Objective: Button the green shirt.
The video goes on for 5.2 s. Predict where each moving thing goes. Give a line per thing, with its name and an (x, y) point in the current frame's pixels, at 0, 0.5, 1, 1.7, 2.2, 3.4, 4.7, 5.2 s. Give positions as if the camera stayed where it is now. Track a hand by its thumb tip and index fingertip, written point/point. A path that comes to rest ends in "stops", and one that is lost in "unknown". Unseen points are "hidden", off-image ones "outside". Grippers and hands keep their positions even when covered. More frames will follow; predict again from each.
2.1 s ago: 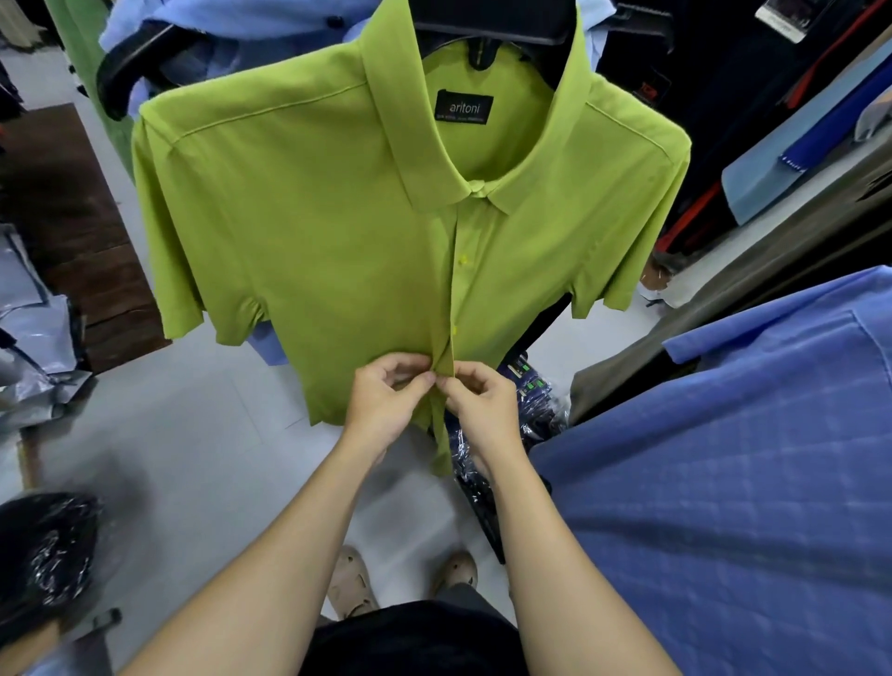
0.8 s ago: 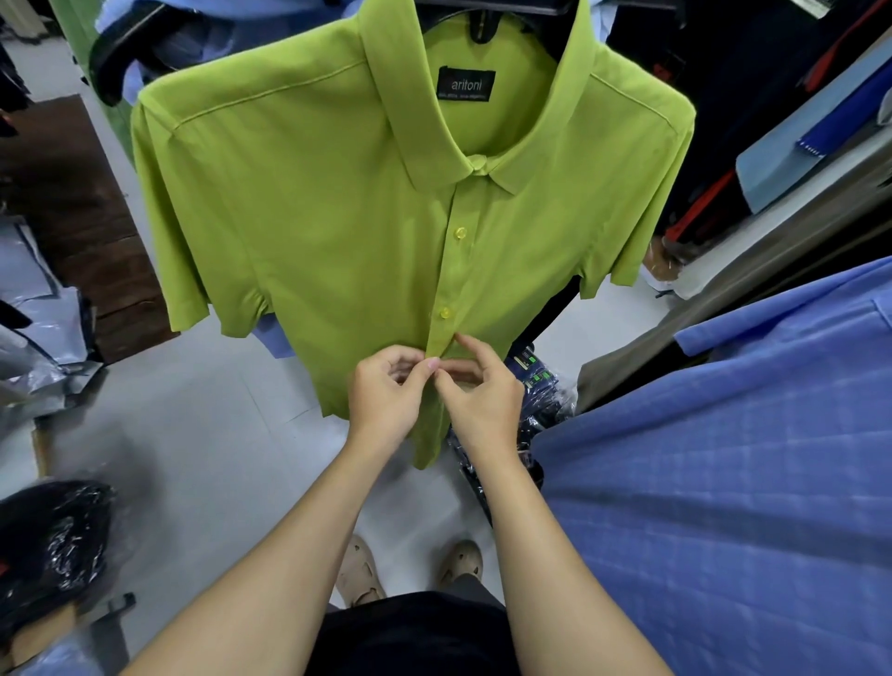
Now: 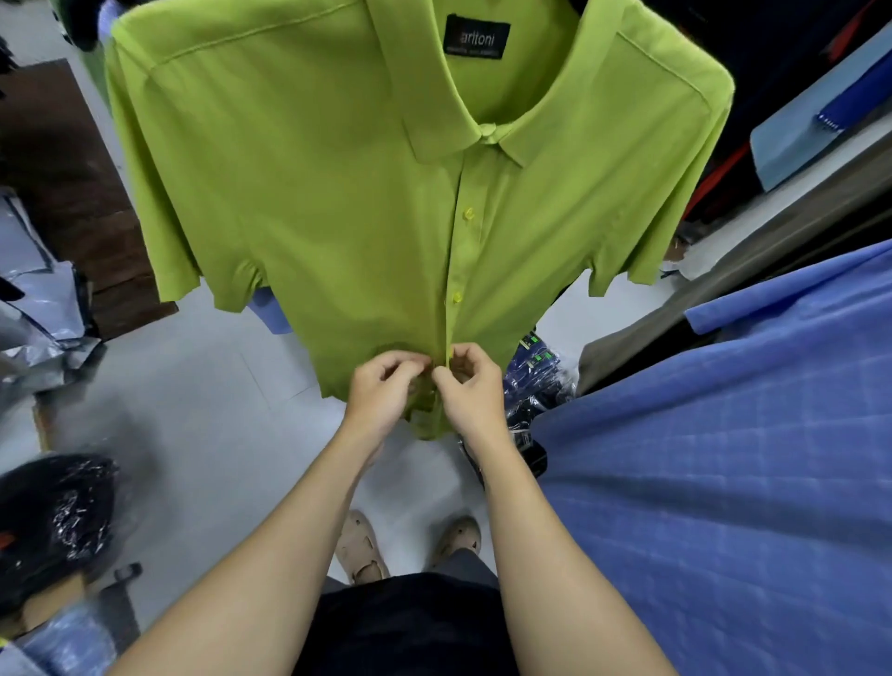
lime green short-sleeved shirt on hanger: (418, 223) (423, 236) (423, 226) (414, 221) (416, 226) (417, 231) (423, 270) (424, 275)
left hand: (418, 366)/(429, 362) (430, 407)/(427, 398) (425, 401)/(427, 393) (427, 390)/(430, 394) (429, 392)/(435, 393) (432, 401)/(427, 398) (429, 492)/(425, 484) (426, 507)/(428, 499)
right hand: (438, 376)/(438, 363) (441, 402)/(440, 393) (440, 404)/(436, 389) (430, 399)/(436, 392) (432, 409)/(436, 394) (423, 418)/(432, 405) (440, 496)/(434, 483) (445, 510)/(434, 491)

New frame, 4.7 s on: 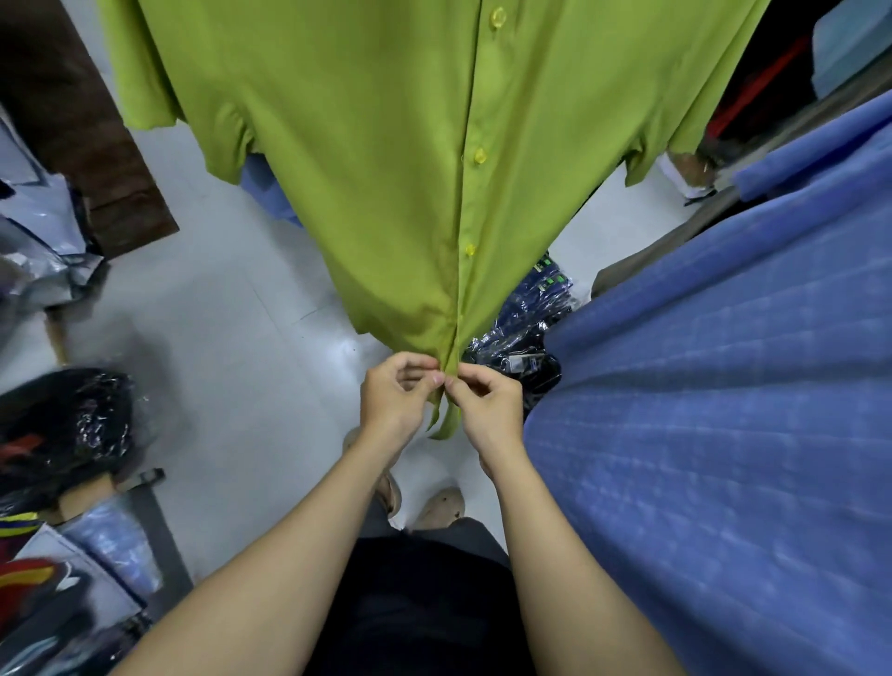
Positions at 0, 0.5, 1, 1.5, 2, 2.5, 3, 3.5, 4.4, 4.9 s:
lime green short-sleeved shirt on hanger: (435, 132) (436, 134) (440, 134) (438, 131) (432, 135) (434, 132) (444, 157) (451, 170) (445, 162) (442, 160)
left hand: (437, 378)/(434, 369) (435, 390)/(437, 382) (450, 384)/(446, 387) (451, 376)/(444, 380) (444, 375)/(437, 374) (458, 361)/(444, 356) (443, 434)/(441, 418) (445, 427)/(436, 426) (441, 421)/(438, 411) (427, 415)/(434, 402)
right hand: (449, 382)/(443, 368) (454, 395)/(443, 378) (446, 392)/(446, 386) (447, 394)/(454, 380) (455, 384)/(457, 369) (456, 384)/(457, 366) (462, 409)/(463, 395) (457, 439)/(458, 429) (450, 424)/(453, 412) (447, 426)/(446, 406)

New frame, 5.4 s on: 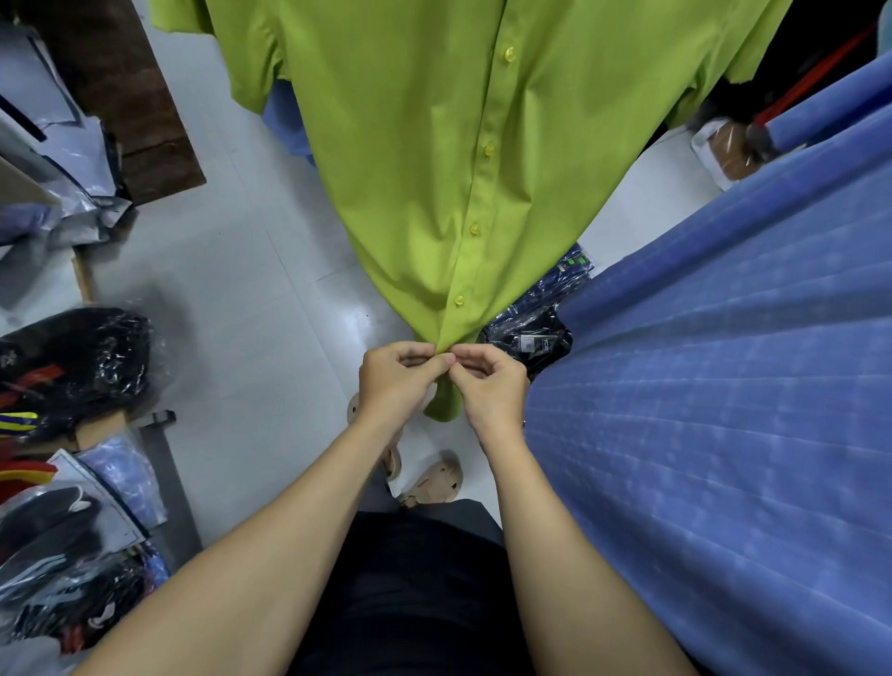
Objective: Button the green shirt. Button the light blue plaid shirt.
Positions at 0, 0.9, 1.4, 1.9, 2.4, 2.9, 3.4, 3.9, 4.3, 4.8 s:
lime green short-sleeved shirt on hanger: (471, 91) (465, 87) (463, 85) (468, 59) (487, 10) outside outside (432, 48) (757, 246) hidden
left hand: (454, 358)/(439, 350) (437, 349)/(437, 338) (431, 337)/(424, 324) (428, 297)/(425, 286) outside outside outside outside outside outside
right hand: (449, 362)/(453, 354) (448, 351)/(442, 340) (445, 339)/(446, 329) (485, 304)/(483, 300) outside outside outside outside unknown

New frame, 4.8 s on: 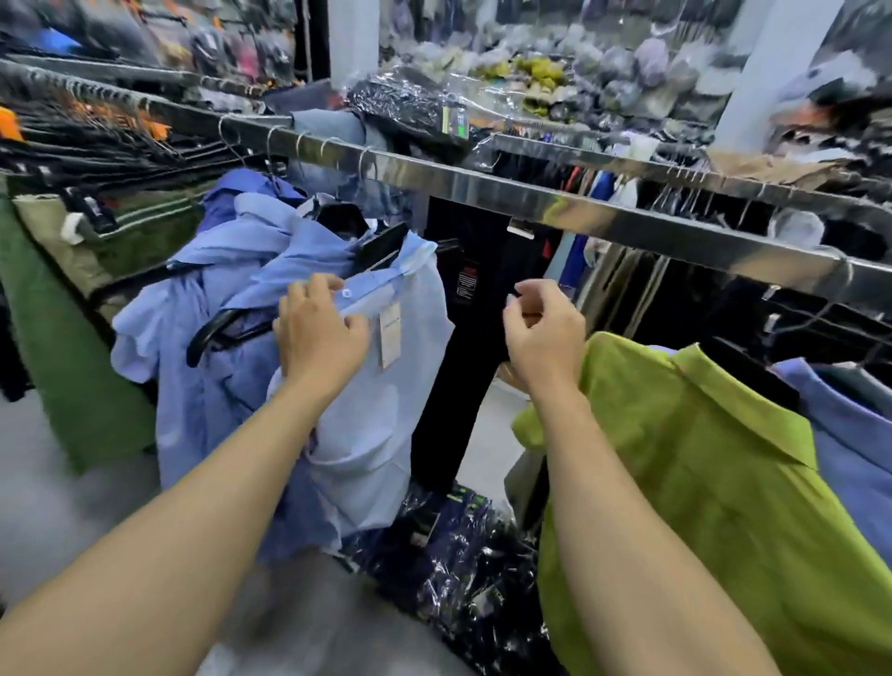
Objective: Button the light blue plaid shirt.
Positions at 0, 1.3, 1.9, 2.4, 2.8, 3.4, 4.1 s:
light blue plaid shirt on hanger: (374, 390) (326, 392) (377, 414) (344, 397) (339, 406) (347, 402) (362, 394)
left hand: (347, 317)/(338, 290) (403, 400)/(397, 404) (318, 272)/(265, 294) (368, 257)/(299, 275) (364, 253)/(282, 262) (351, 266)/(293, 272) (331, 289)/(292, 291)
right hand: (513, 299)/(512, 292) (386, 239)/(402, 258) (400, 258)/(435, 290) (428, 275)/(440, 303) (436, 359)/(430, 356) (395, 491)/(396, 477) (423, 261)/(404, 263)

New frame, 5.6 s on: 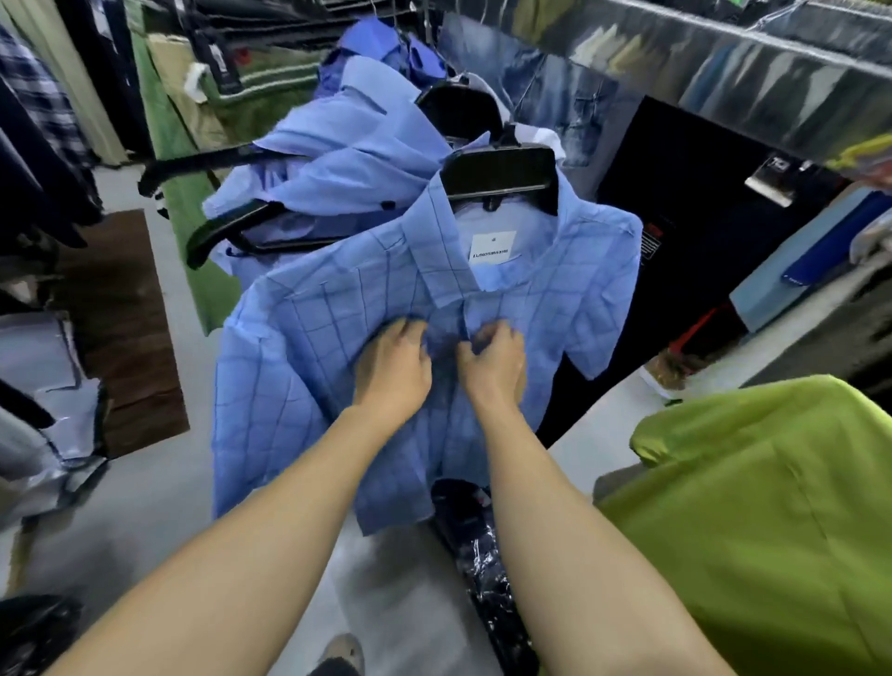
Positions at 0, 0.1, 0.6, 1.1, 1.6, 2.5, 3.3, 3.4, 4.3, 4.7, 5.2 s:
light blue plaid shirt on hanger: (425, 342) (428, 342) (425, 341) (421, 347) (420, 350) (415, 349) (410, 356) stops
left hand: (419, 343)/(421, 332) (426, 338)/(423, 324) (470, 346)/(476, 349) (465, 356)/(472, 358) (455, 394)/(458, 404) (452, 386)/(462, 400) (440, 456)/(441, 441) (445, 462)/(443, 448) (440, 458)/(442, 452) (443, 450)/(446, 451) (439, 452)/(436, 455)
right hand: (466, 342)/(481, 337) (474, 346)/(481, 343) (495, 381)/(490, 375) (498, 401)/(493, 398) (472, 405)/(464, 398) (465, 396)/(464, 401) (452, 432)/(457, 426) (452, 436)/(457, 435) (456, 467)/(449, 453) (451, 461)/(450, 453) (446, 465)/(456, 454)

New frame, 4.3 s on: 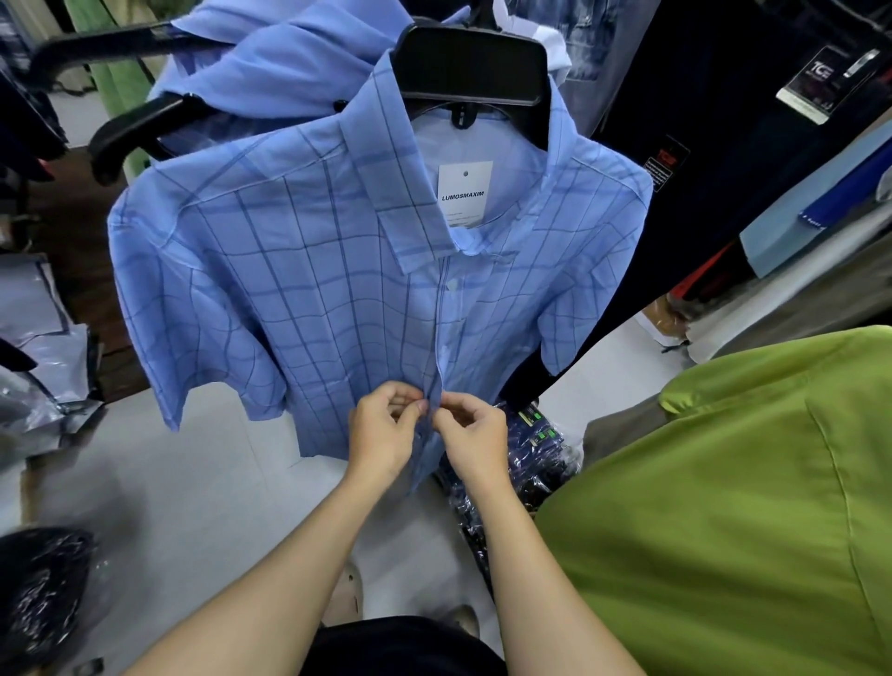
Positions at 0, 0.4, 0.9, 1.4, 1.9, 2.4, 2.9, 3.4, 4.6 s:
left hand: (421, 403)/(423, 398) (425, 396)/(428, 397) (421, 398)/(417, 401) (427, 414)/(426, 407) (401, 428)/(413, 415) (420, 452)/(417, 439) (418, 468)/(419, 457) (418, 454)/(416, 445) (430, 445)/(425, 442)
right hand: (438, 413)/(431, 399) (433, 407)/(432, 399) (427, 411)/(438, 400) (439, 411)/(443, 403) (429, 431)/(434, 415) (430, 443)/(431, 428) (424, 463)/(426, 456) (429, 456)/(431, 452) (424, 450)/(434, 444)

